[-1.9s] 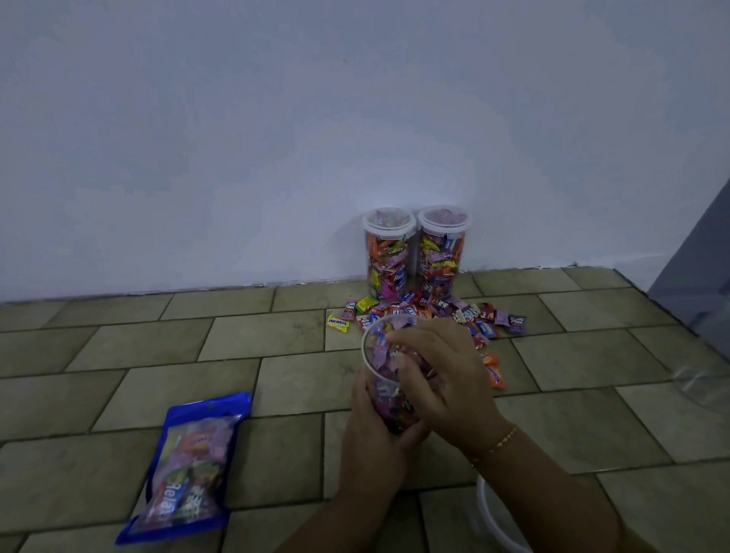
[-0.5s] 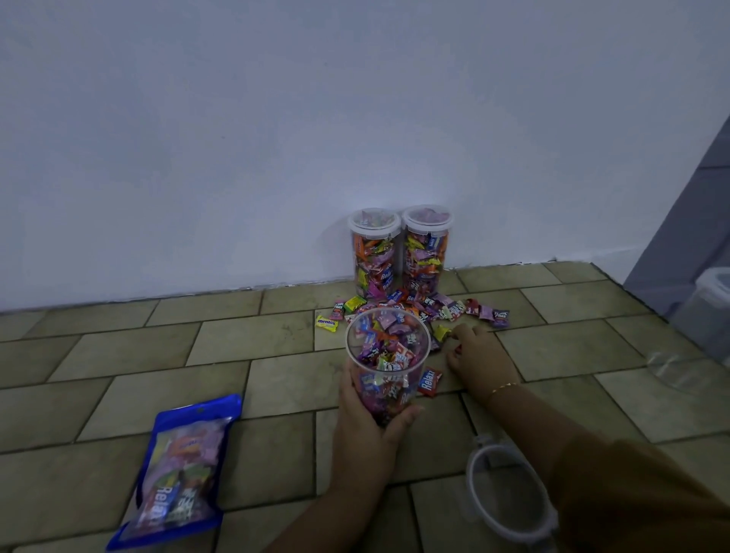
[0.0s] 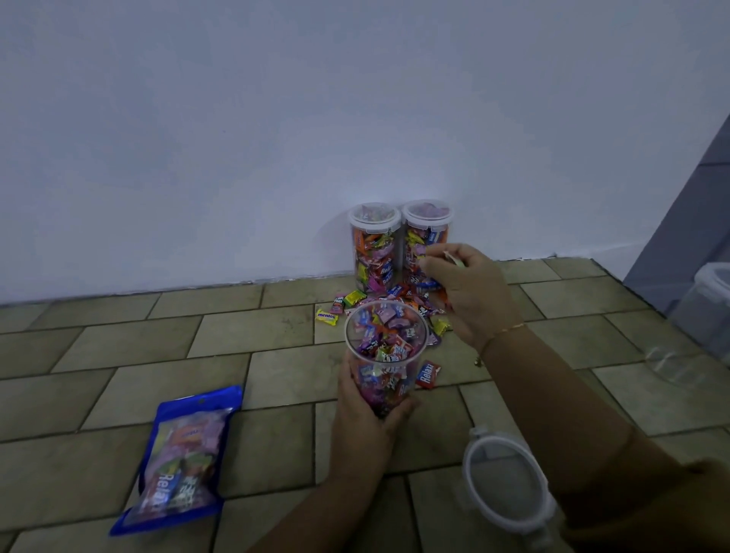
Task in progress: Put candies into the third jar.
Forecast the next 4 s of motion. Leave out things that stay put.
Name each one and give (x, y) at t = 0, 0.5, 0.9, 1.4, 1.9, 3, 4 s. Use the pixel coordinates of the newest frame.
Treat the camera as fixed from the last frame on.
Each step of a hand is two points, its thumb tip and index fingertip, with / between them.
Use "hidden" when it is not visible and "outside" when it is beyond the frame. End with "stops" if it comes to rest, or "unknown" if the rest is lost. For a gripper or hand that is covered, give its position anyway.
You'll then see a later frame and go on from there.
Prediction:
clear plastic jar of candies: (386, 356) (383, 358) (383, 362) (383, 361) (381, 362) (355, 350) (362, 352)
handful of wrapped candies: (440, 259) (402, 277) (393, 295) (389, 301) (377, 296) hidden hidden
red wrapped candy: (428, 374) (428, 374) (428, 374) (428, 374) (428, 374) hidden (359, 294)
left hand: (424, 399)/(353, 348) (420, 399)/(354, 347) (424, 398)/(356, 346) (421, 398)/(356, 346) (417, 399)/(353, 346) (393, 380)/(316, 349) (400, 381)/(333, 346)
right hand: (420, 260)/(425, 255) (379, 272)/(379, 268) (371, 292)/(371, 283) (367, 293)/(370, 292) (364, 284)/(367, 290) (386, 357)/(388, 331) (378, 287)/(360, 283)

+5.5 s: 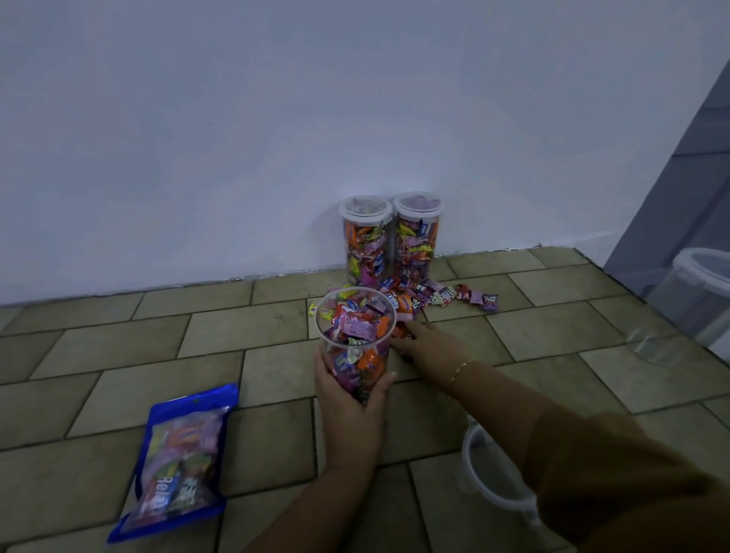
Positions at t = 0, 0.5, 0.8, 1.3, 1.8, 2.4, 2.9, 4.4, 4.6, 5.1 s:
clear plastic jar of candies: (356, 342) (364, 341) (364, 344) (362, 351) (363, 343) (333, 321) (333, 322) (397, 341) stops
handful of purple and blue candies: (403, 331) (438, 293) (385, 289) (364, 313) hidden hidden hidden hidden hidden hidden
handful of orange and green candies: hidden hidden hidden hidden (401, 340) (392, 341) hidden (416, 315) hidden hidden
left hand: (396, 375)/(321, 342) (400, 373)/(330, 340) (400, 370)/(330, 339) (401, 368)/(330, 339) (403, 374)/(332, 340) (367, 359)/(315, 327) (368, 362)/(315, 329) (423, 389)/(373, 339) (399, 400)/(376, 332) (378, 340)/(342, 303)
right hand: (403, 357)/(386, 336) (426, 297)/(418, 284) (384, 292)/(367, 274) (347, 313)/(343, 293) (373, 277)/(374, 261) (381, 348)/(378, 319) (410, 338)/(406, 330) (413, 281)/(397, 287) (452, 262)/(440, 268) (449, 304)/(474, 282)

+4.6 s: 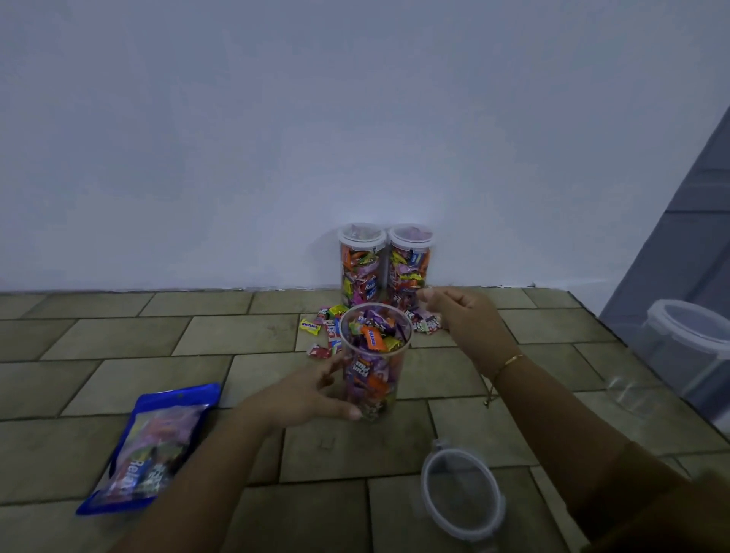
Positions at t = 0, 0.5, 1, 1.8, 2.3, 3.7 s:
handful of candies with blue wrapper: hidden hidden (326, 327) (306, 357) (326, 276) (357, 328)
handful of red and white candies: (428, 323) (449, 324) (423, 330) (447, 337) (411, 295) (378, 332)
left hand: (364, 415)/(355, 350) (358, 358)/(331, 321) (346, 357)/(342, 336) (307, 361)/(306, 347) (336, 277)/(323, 265) (361, 310)/(364, 294)
right hand: (425, 289)/(414, 293) (434, 332)/(462, 314) (420, 333)/(424, 320) (456, 338)/(444, 325) (424, 305)/(406, 280) (393, 314)/(391, 322)

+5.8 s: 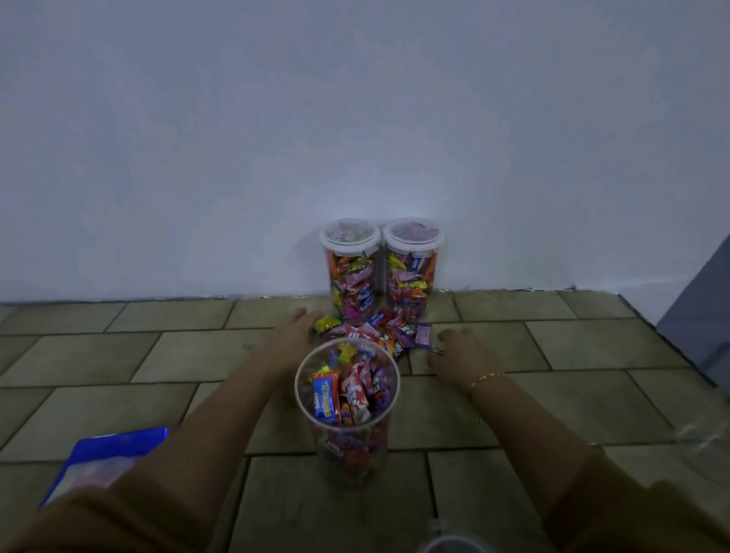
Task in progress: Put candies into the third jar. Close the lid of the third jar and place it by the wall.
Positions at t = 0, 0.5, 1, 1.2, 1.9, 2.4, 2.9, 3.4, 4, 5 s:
clear plastic jar of candies: (349, 413) (349, 413) (349, 413) (349, 413) (349, 413) (349, 413) (353, 419) (355, 429) (352, 437) (348, 431)
round clear lid with white rim: (454, 544) (454, 544) (454, 544) (454, 544) (454, 544) (454, 544) (444, 523) (395, 335) (346, 386) (347, 383)
handful of mixed wrapped candies: (326, 326) (311, 350) (293, 377) (285, 389) (313, 335) (339, 382) hidden hidden hidden hidden
handful of orange and purple candies: (415, 336) (398, 352) (415, 373) (430, 344) (363, 347) (375, 372) hidden hidden hidden hidden
right hand: (426, 349)/(438, 338) (391, 357)/(393, 341) (425, 384)/(412, 375) (423, 347)/(418, 343) (356, 363)/(349, 337) (426, 365)/(417, 330) (452, 496)/(452, 481) (411, 339)/(396, 316) (323, 429)/(320, 397) (319, 435)/(334, 393)

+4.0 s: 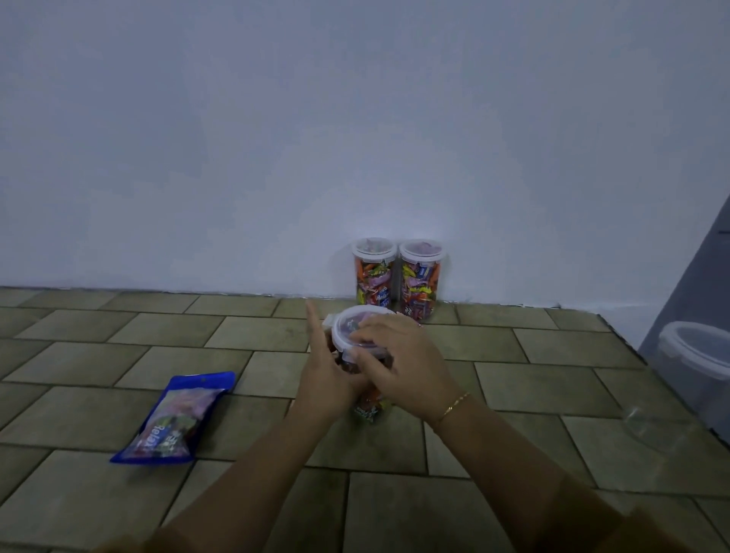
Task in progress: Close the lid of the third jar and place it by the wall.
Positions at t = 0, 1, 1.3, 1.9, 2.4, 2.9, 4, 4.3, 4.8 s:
clear plastic jar of candies: (367, 379) (365, 366) (365, 365) (366, 370) (371, 366) (426, 310) (464, 285) stops
round clear lid with white rim: (366, 332) (367, 332) (365, 331) (367, 329) (373, 329) (433, 282) (469, 255) stops
left hand: (382, 365)/(312, 298) (371, 359)/(352, 317) (381, 364)/(337, 320) (380, 369)/(345, 291) (377, 414)/(363, 354) (427, 358)/(421, 302) (438, 299)/(429, 245) (477, 318)/(472, 260) (587, 377)/(586, 316)
right hand: (351, 345)/(349, 334) (348, 354)/(358, 331) (348, 355)/(355, 332) (360, 358)/(364, 339) (358, 378)/(368, 324) (407, 332)/(434, 286) (437, 314)/(473, 299) (477, 319)/(481, 314) (603, 332)/(596, 323)

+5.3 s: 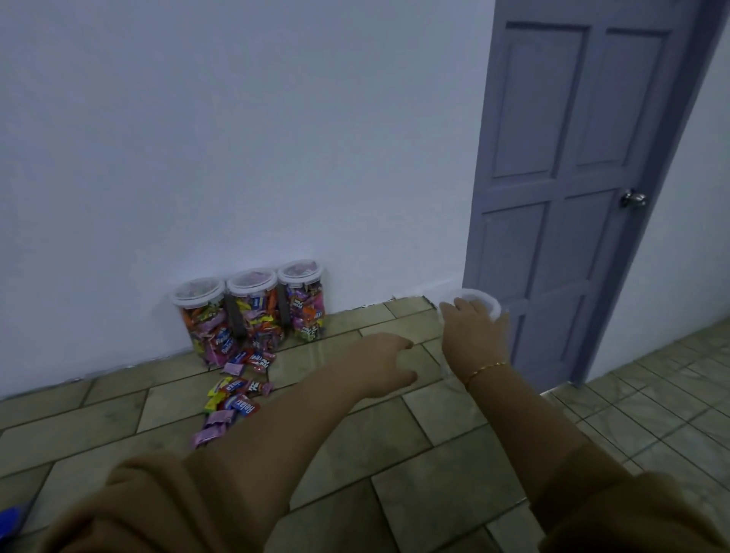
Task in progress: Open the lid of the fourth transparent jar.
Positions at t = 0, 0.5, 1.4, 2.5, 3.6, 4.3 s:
empty clear plastic jar: (470, 342) (452, 342) (303, 429) (241, 455) (226, 460) (218, 458)
round clear lid with white rim: (472, 306) (451, 309) (284, 376) (217, 406) (199, 413) (191, 412)
left hand: (418, 368)/(413, 331) (394, 367)/(386, 335) (269, 351)/(266, 376) (183, 397)/(208, 392) (184, 432)/(195, 423) (227, 468)/(183, 417)
right hand: (457, 326)/(444, 302) (440, 335)/(430, 313) (294, 368)/(286, 346) (233, 384)/(232, 404) (227, 398)/(238, 404) (163, 470)/(164, 393)

